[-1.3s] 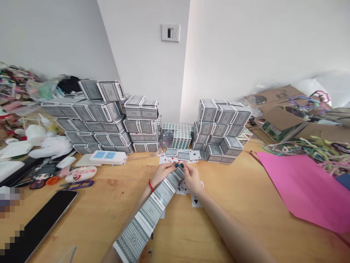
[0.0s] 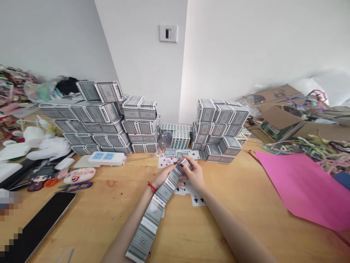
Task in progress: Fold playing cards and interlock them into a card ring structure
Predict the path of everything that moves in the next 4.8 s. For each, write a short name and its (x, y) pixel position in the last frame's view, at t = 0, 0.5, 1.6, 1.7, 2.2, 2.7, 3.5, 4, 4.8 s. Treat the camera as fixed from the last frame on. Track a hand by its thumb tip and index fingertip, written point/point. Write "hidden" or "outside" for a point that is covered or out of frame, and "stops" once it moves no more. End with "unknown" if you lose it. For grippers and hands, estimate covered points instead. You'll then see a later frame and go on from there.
strip of interlocked playing cards: (156, 205) (163, 204) (166, 201) (166, 201) (167, 196) (172, 193) stops
folded playing card: (182, 153) (182, 153) (182, 156) (182, 156) (188, 158) (181, 158) stops
left hand: (179, 166)/(185, 166) (175, 162)/(179, 162) (167, 162)/(169, 165) (167, 162)/(169, 165) (164, 160)/(166, 163) (163, 159)/(166, 160) (163, 159)/(166, 164) stops
right hand: (183, 164)/(181, 158) (182, 167)/(181, 158) (184, 160)/(183, 150) (182, 160)/(183, 151) (193, 155)/(192, 156) (185, 159)/(189, 159) (184, 160)/(181, 161) stops

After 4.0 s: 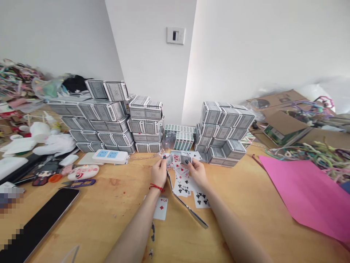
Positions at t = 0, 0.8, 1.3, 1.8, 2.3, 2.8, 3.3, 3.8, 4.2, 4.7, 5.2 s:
strip of interlocked playing cards: (174, 194) (173, 194) (173, 194) (173, 194) (173, 194) (171, 196) (169, 200) (168, 203) (174, 199) (180, 195) (180, 193)
folded playing card: (186, 159) (186, 160) (185, 160) (185, 160) (185, 160) (185, 161) (185, 161) (183, 162) (179, 163) stops
left hand: (166, 160)/(168, 165) (166, 159)/(167, 166) (166, 159)/(168, 164) (166, 159)/(168, 164) (166, 160)/(168, 164) (168, 160)/(170, 164) (170, 161)/(173, 162) (172, 162)/(176, 159) (171, 162)/(174, 158) (173, 162)/(175, 158) (171, 162)/(171, 158)
right hand: (187, 162)/(185, 163) (186, 162)/(184, 163) (187, 163)/(185, 166) (187, 163)/(186, 165) (187, 163)/(185, 166) (186, 164)/(185, 166) (185, 164)/(183, 165) (185, 166)/(181, 165) (182, 168)/(179, 165) (178, 170)/(173, 163) (184, 173)/(177, 159)

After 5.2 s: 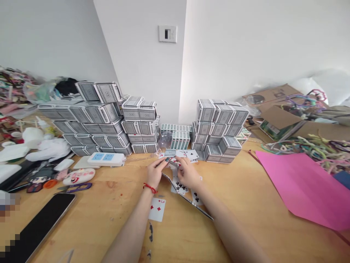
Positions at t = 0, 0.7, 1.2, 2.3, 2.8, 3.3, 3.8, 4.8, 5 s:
strip of interlocked playing cards: (177, 192) (177, 191) (177, 190) (174, 179) stops
folded playing card: (173, 163) (173, 164) (177, 161) (179, 160) (179, 160) (180, 161) (176, 159) (168, 165) (172, 163)
left hand: (168, 162)/(168, 158) (167, 160)/(168, 158) (167, 160)/(167, 158) (156, 157)/(156, 156) stops
right hand: (181, 172)/(174, 159) (177, 170)/(175, 162) (186, 163)/(181, 161) (184, 164)/(181, 164) (184, 163)/(181, 164) (180, 166)/(182, 156) (182, 166)/(180, 163) (172, 172)/(172, 167) (178, 167)/(174, 164)

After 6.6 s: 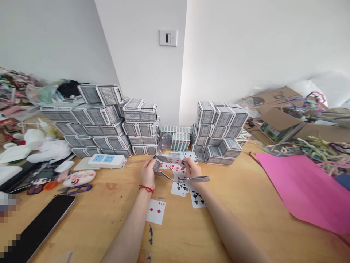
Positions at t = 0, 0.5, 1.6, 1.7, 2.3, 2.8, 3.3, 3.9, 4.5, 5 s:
strip of interlocked playing cards: (173, 180) (174, 181) (174, 183) (174, 184) (174, 184) (174, 186) stops
right hand: (185, 164)/(181, 163) (189, 166)/(181, 162) (186, 164)/(184, 165) (186, 164)/(184, 164) (185, 165)/(183, 165) (185, 168)/(181, 166) (184, 169)/(179, 167) (184, 169)/(179, 168) (179, 170)/(177, 166) (181, 167)/(180, 171)

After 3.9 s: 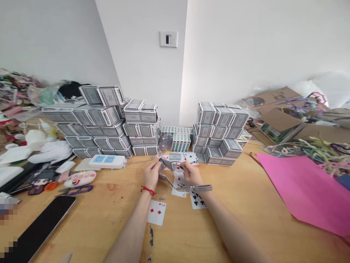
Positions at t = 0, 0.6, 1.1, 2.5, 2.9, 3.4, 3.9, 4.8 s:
strip of interlocked playing cards: (175, 189) (175, 190) (175, 189) (175, 185) (177, 190) (177, 185) (181, 192) (181, 194)
left hand: (161, 162)/(162, 159) (161, 161)/(162, 159) (162, 162)/(163, 159) (162, 160)/(163, 159) (164, 161)/(166, 158) (163, 160)/(165, 159) (169, 164)/(171, 162) (169, 164)/(171, 161)
right hand: (185, 169)/(180, 168) (180, 170)/(177, 166) (181, 168)/(180, 172) (182, 168)/(179, 170) (179, 170)/(175, 167) (180, 168)/(178, 171) (188, 160)/(185, 160) (181, 165)/(186, 151)

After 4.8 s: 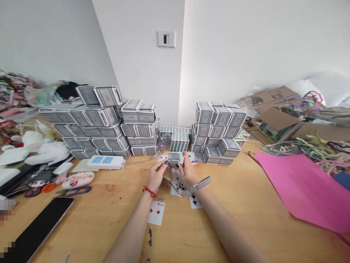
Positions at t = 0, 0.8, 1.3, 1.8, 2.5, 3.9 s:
strip of interlocked playing cards: (179, 194) (180, 186) stops
right hand: (179, 165)/(185, 151) (179, 165)/(179, 153) (179, 164)/(179, 154) (178, 166)/(175, 163) (176, 171)/(174, 172) (173, 174)/(171, 164)

